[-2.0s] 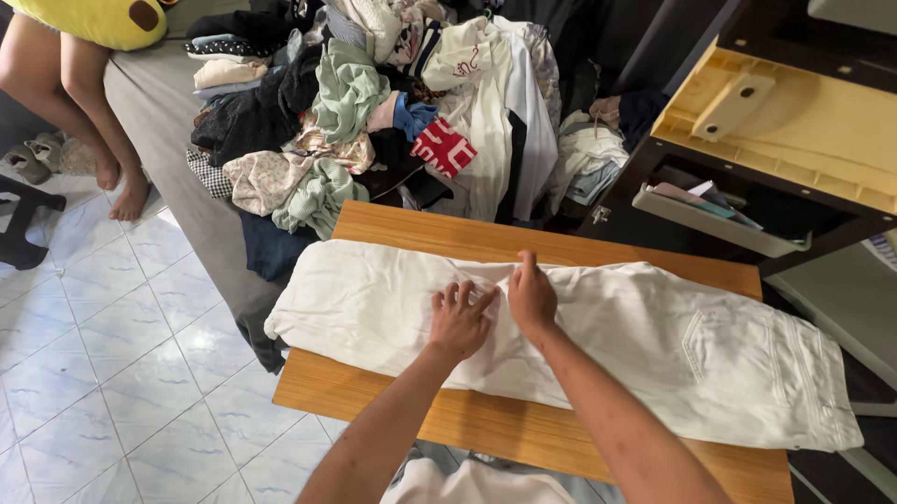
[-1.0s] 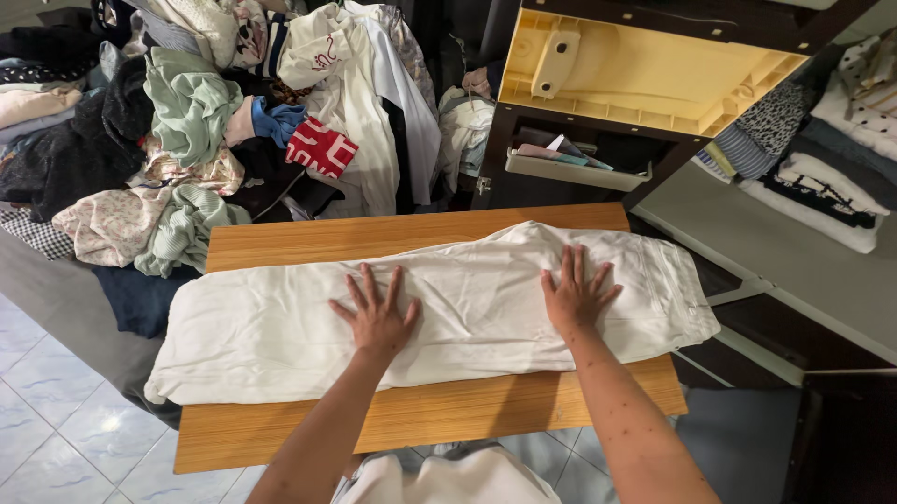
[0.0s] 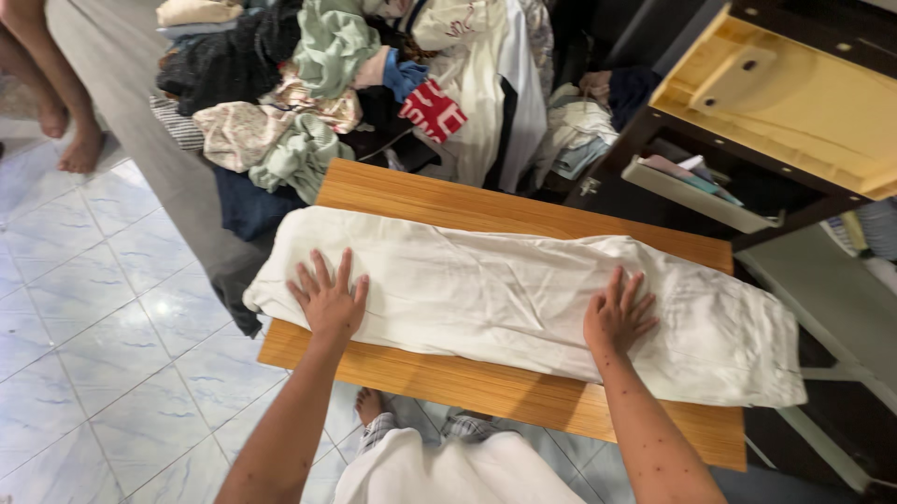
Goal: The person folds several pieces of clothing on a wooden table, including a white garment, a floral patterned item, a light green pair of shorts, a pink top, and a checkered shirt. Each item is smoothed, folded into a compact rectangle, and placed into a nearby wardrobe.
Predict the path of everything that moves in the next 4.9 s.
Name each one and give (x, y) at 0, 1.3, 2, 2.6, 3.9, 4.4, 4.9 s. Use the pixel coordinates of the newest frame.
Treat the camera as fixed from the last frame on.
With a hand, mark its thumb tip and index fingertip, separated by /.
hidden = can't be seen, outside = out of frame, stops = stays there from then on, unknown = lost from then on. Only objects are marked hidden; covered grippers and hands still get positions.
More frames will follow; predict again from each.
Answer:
white trousers: (512, 298) (512, 316) (493, 278) (510, 285) (537, 304) (560, 298) (577, 298)
left hand: (365, 280)/(347, 252) (335, 242)/(347, 228) (316, 291)/(321, 274) (286, 267)/(285, 274) (507, 360)/(527, 331) (535, 364)/(544, 306) (542, 329)/(549, 291)
right hand: (600, 293)/(620, 266) (681, 296)/(685, 280) (686, 378)/(682, 342) (422, 289)/(431, 253) (568, 295)/(610, 297) (624, 319)/(623, 311) (707, 336)/(724, 326)

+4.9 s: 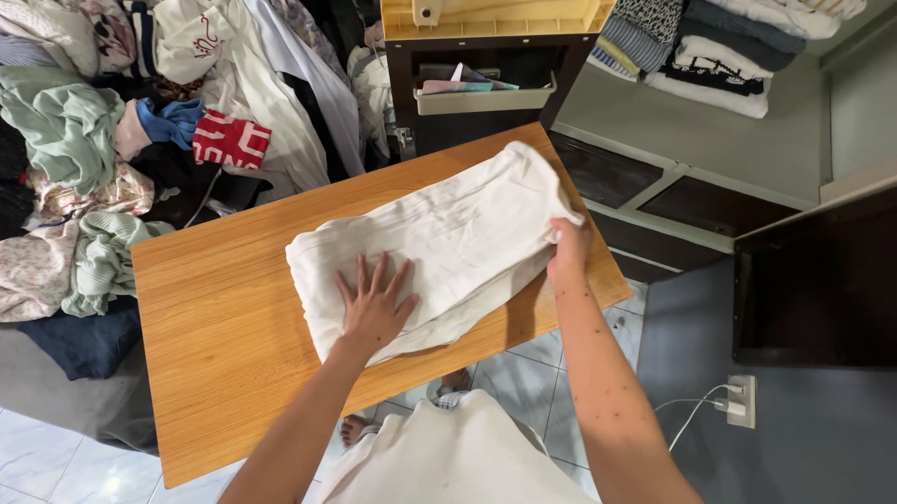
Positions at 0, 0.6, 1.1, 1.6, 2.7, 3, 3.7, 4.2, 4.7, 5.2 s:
white trousers: (437, 252) (437, 263) (441, 271) (347, 302) (340, 277) (361, 311) (343, 288) (339, 282) (344, 265) (338, 266)
left hand: (415, 298)/(406, 261) (381, 272)/(363, 237) (353, 271)/(338, 250) (308, 393)/(298, 366) (294, 362)/(297, 366) (283, 336)/(302, 357) (274, 298)/(264, 295) (273, 252)/(248, 250) (261, 218)/(253, 223) (309, 233)/(299, 205)
right hand: (555, 223)/(566, 208) (429, 242)/(432, 211) (474, 273)/(507, 250) (346, 266)/(331, 240) (435, 351)/(423, 316) (438, 320)/(439, 328) (405, 270)/(414, 270) (375, 225)/(400, 212) (394, 187)/(405, 197) (313, 235)/(303, 204)

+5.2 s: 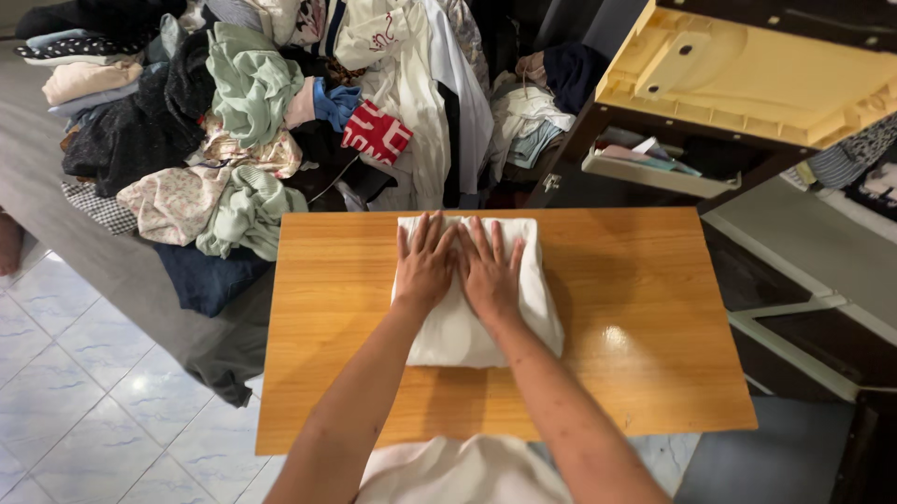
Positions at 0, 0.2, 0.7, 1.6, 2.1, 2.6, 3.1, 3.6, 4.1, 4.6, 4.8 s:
white trousers: (474, 294) (472, 295) (462, 294) (612, 412) (854, 456) outside outside outside outside outside outside
left hand: (454, 252)/(454, 222) (454, 263)/(450, 225) (429, 285)/(394, 260) (550, 327)/(513, 330) (774, 350)/(707, 334) outside/(853, 227) outside outside outside outside outside
right hand: (458, 255)/(459, 223) (468, 259)/(486, 224) (505, 276)/(541, 279) (631, 408)/(614, 404) (866, 459)/(816, 454) outside outside outside outside outside outside

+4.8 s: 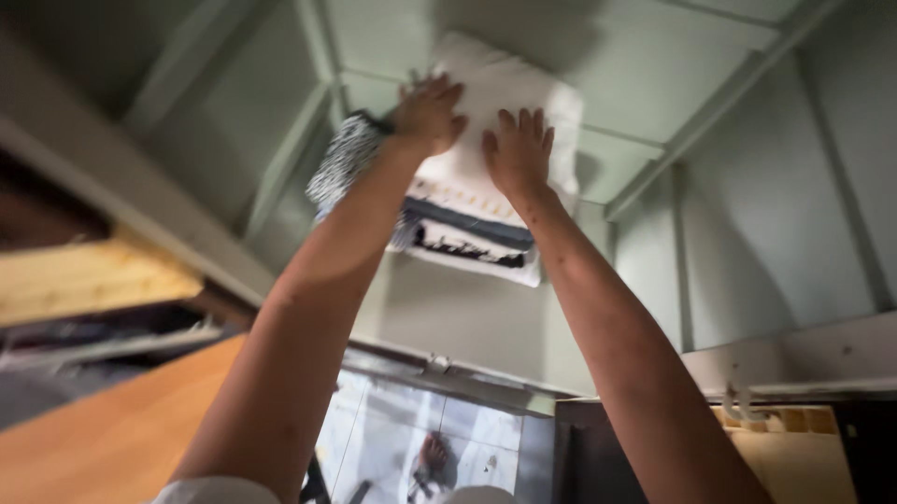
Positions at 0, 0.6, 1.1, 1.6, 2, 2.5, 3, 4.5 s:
white trousers: (491, 126) (488, 57) stops
left hand: (463, 121)/(459, 85) (200, 389)/(198, 384) outside outside outside outside outside outside
right hand: (487, 134)/(502, 109) (198, 402)/(174, 404) outside outside outside outside outside outside

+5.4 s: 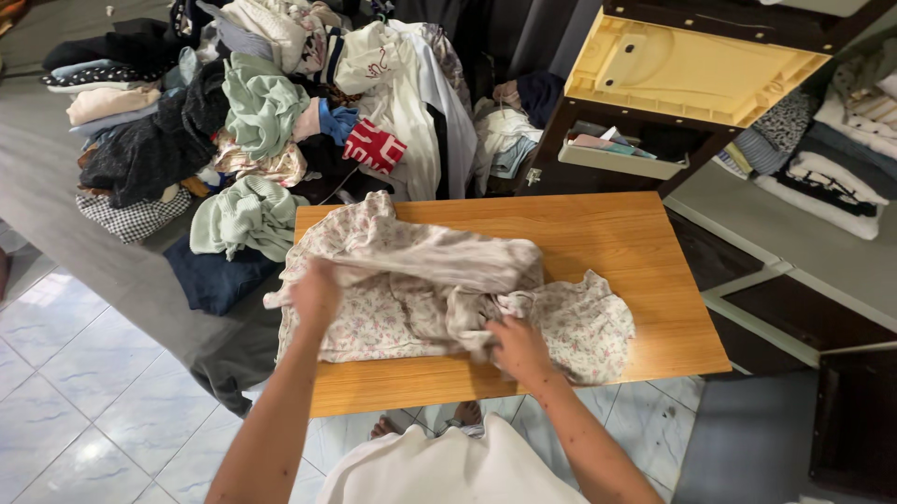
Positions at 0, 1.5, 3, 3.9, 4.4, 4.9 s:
cream floral dress: (435, 294) (446, 321) (492, 274) (524, 187) (551, 322) (519, 274)
left hand: (330, 274)/(325, 275) (429, 273)/(460, 234) (369, 349)/(353, 314) (276, 176)/(278, 152) (311, 157)/(284, 134) (396, 247)/(353, 228)
right hand: (497, 349)/(495, 324) (462, 323)/(438, 293) (628, 313)/(600, 299) (771, 178)/(741, 144) (794, 224)/(770, 211) (577, 261)/(605, 218)

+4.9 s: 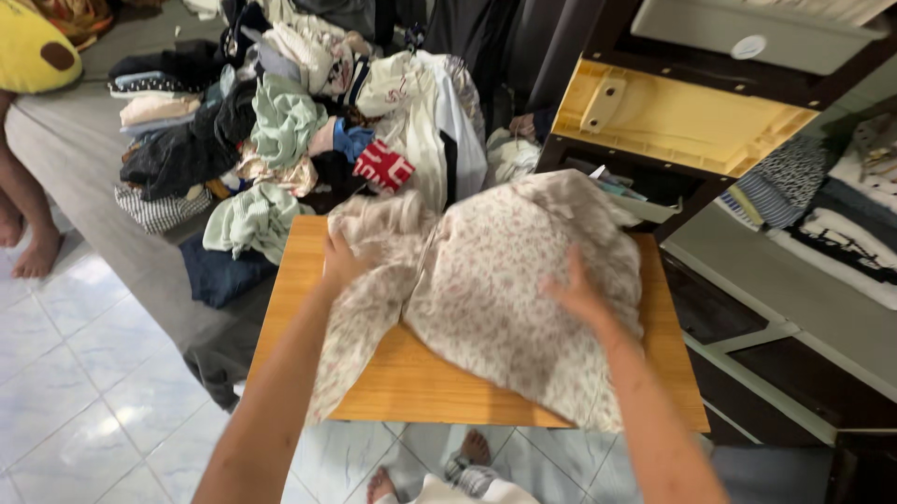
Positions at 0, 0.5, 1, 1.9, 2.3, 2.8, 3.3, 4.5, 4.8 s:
cream floral dress: (484, 287) (478, 291) (472, 305) (452, 310) (461, 302) (502, 302) (438, 310) (457, 290) (435, 290)
left hand: (375, 252)/(339, 232) (346, 356)/(325, 332) (342, 398)/(337, 380) (322, 378)/(325, 360) (308, 315)/(305, 307) (378, 343)/(364, 342) (307, 384)/(301, 364) (329, 319)/(302, 312) (240, 340)/(237, 329)
right hand: (544, 281)/(578, 243) (574, 366)/(598, 345) (506, 354)/(514, 321) (409, 395)/(394, 351) (599, 421)/(604, 365) (599, 428)/(616, 356) (584, 425)/(572, 356) (517, 294)/(517, 266) (443, 305)/(444, 275)

